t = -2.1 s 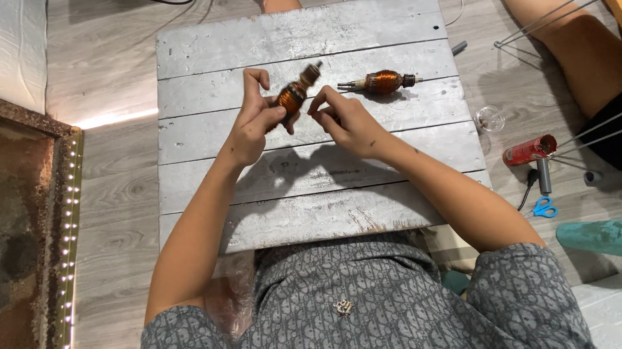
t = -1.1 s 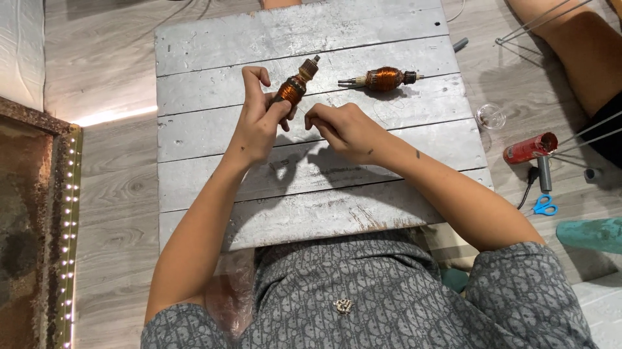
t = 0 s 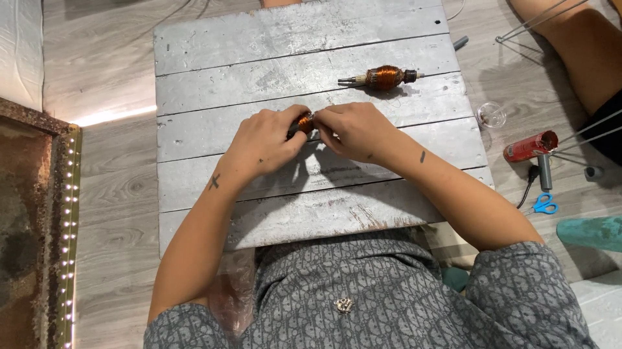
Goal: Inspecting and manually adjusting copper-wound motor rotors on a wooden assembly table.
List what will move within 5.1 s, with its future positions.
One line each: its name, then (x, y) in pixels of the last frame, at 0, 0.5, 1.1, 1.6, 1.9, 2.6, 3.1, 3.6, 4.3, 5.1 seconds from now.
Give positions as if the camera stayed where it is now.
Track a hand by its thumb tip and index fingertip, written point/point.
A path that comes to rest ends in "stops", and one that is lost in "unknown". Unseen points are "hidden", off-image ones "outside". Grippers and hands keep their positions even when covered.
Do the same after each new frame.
copper-wound rotor with brown commutator: (302, 124) (271, 81) (184, 46) (146, 47) (151, 47) (294, 86) (302, 125) (289, 94) (303, 117) (298, 105)
left hand: (296, 134)/(301, 117) (267, 98)/(275, 62) (191, 58)/(183, 27) (148, 54)/(154, 34) (155, 52)/(152, 27) (294, 101)/(292, 60) (297, 130)/(297, 87) (289, 102)/(279, 77) (302, 129)/(293, 105) (295, 112)/(288, 93)
right hand: (321, 125)/(326, 128) (370, 75)/(359, 24) (335, 91)/(329, 83) (353, 67)/(350, 70) (365, 55)/(364, 60) (313, 111)/(313, 110) (320, 122)/(331, 136) (324, 125)/(319, 128) (328, 109)/(319, 116) (319, 126)/(322, 128)

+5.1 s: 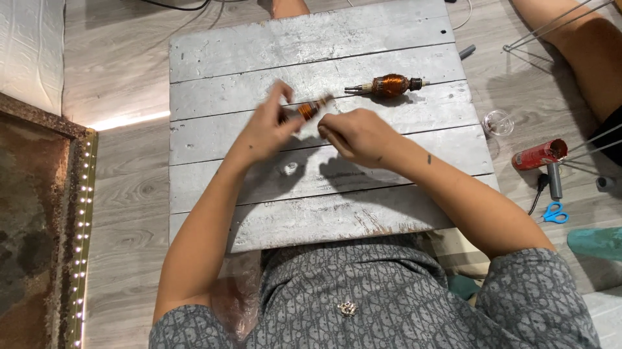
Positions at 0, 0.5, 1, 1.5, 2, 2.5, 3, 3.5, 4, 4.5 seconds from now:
copper-wound rotor with brown commutator: (304, 111) (315, 167) (289, 103) (310, 128) (317, 158) (296, 106) (309, 136) (306, 116) (306, 105) (298, 93)
left hand: (302, 119)/(295, 100) (307, 169)/(313, 160) (283, 109)/(270, 82) (310, 140)/(301, 116) (308, 162)/(303, 138) (291, 117)/(269, 86) (307, 147)/(296, 121) (305, 130)/(304, 104) (306, 117)/(303, 90) (300, 102)/(296, 76)
right hand: (324, 132)/(327, 133) (334, 118)/(330, 122) (326, 127)/(313, 130) (327, 128)/(317, 132) (332, 119)/(318, 125) (326, 125)/(312, 125) (326, 125)/(328, 129) (320, 123)/(320, 125) (322, 120)/(318, 122) (332, 118)/(328, 102)

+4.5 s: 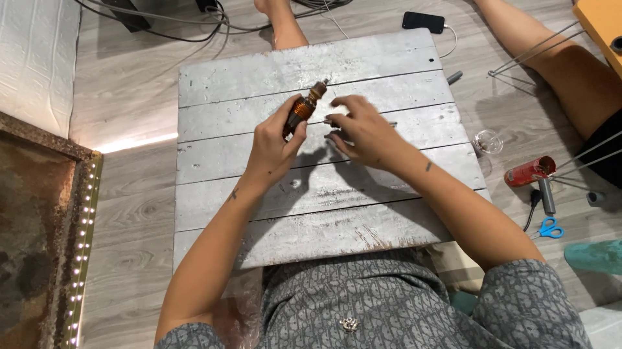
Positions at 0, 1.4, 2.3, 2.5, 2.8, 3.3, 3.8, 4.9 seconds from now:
copper-wound rotor with brown commutator: (301, 111) (295, 107) (304, 107) (300, 104) (301, 118) (319, 152) (313, 146) (304, 118)
left hand: (303, 119)/(299, 95) (297, 116)/(287, 87) (303, 117)/(298, 89) (301, 114)/(296, 92) (293, 126)/(290, 109) (313, 163)/(310, 148) (310, 155)/(310, 135) (307, 127)/(309, 106)
right hand: (333, 134)/(330, 119) (325, 145)/(316, 99) (323, 131)/(317, 140) (323, 140)/(313, 146) (325, 140)/(315, 145) (332, 144)/(336, 148) (335, 133)/(328, 138) (337, 120)/(326, 122)

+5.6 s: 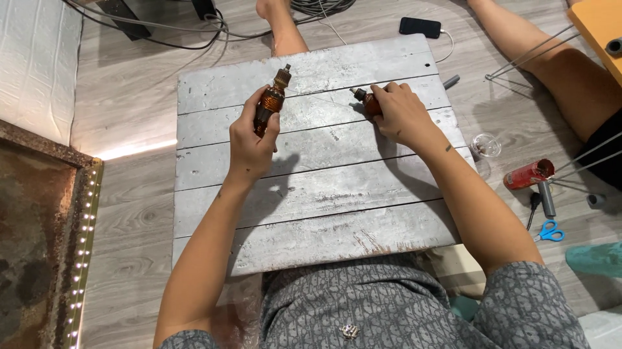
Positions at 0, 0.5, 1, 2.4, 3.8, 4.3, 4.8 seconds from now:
copper-wound rotor with brown commutator: (270, 103) (306, 121) (311, 130) (307, 147) (295, 143) (299, 135) (312, 158)
copper-wound rotor with white sleeve: (374, 104) (360, 118) stops
left hand: (275, 111)/(268, 87) (307, 132)/(304, 101) (308, 142)/(301, 122) (307, 157)/(302, 141) (290, 148)/(283, 131) (293, 144)/(283, 125) (310, 167)/(303, 150)
right hand: (378, 120)/(375, 88) (327, 134)/(319, 130) (325, 140)/(325, 146) (322, 146)/(322, 151) (322, 160)/(301, 159) (310, 170)/(314, 184) (324, 158)/(324, 170)

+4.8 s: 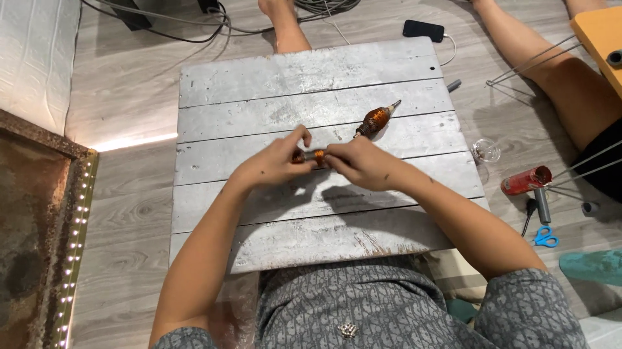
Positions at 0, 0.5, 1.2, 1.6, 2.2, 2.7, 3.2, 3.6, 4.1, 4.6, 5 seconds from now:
copper-wound rotor with brown commutator: (316, 157) (312, 166) (308, 161) (306, 151) (312, 147) (304, 143) (301, 120) (298, 116) (268, 102) (260, 97) (277, 101)
copper-wound rotor with white sleeve: (376, 120) (376, 120) (376, 120) (376, 120) (376, 120) (376, 120) (376, 120) (357, 126) (369, 107) (371, 112) (374, 117)
left hand: (313, 166)/(307, 148) (309, 175)/(306, 159) (306, 168)/(303, 154) (312, 161)/(301, 147) (314, 158)/(311, 136) (309, 155)/(296, 138) (300, 128)/(302, 102) (300, 126)/(299, 98) (272, 106)/(266, 82) (264, 103)/(255, 78) (284, 109)/(272, 76)
right hand: (328, 157)/(328, 169) (329, 146)/(331, 149) (330, 156)/(314, 149) (317, 155)/(320, 157) (326, 150)/(331, 160) (320, 147)/(324, 155) (331, 144)/(327, 120) (366, 138)/(349, 112) (368, 119)/(362, 95) (375, 125)/(373, 103) (332, 147)/(332, 84)

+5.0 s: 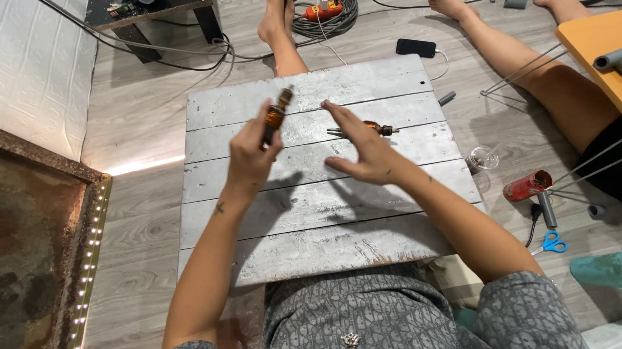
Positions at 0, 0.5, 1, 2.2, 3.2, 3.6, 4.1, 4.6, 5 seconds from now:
copper-wound rotor with brown commutator: (273, 119) (300, 130) (315, 169) (331, 188) (306, 145) (313, 171) (307, 151) (300, 144) (315, 190)
left hand: (280, 126)/(268, 96) (303, 141)/(299, 110) (313, 181)/(308, 162) (326, 196)/(332, 178) (306, 154)/(311, 127) (313, 179)/(325, 147) (312, 160)/(303, 143) (298, 154)/(294, 130) (305, 195)/(311, 176)
right hand: (325, 160)/(323, 102) (315, 157)/(309, 162) (339, 168)/(319, 158) (336, 144)/(330, 149) (317, 163)/(318, 170) (322, 162)/(319, 159) (322, 170)/(321, 177) (316, 165)/(314, 177) (337, 153)/(320, 151)

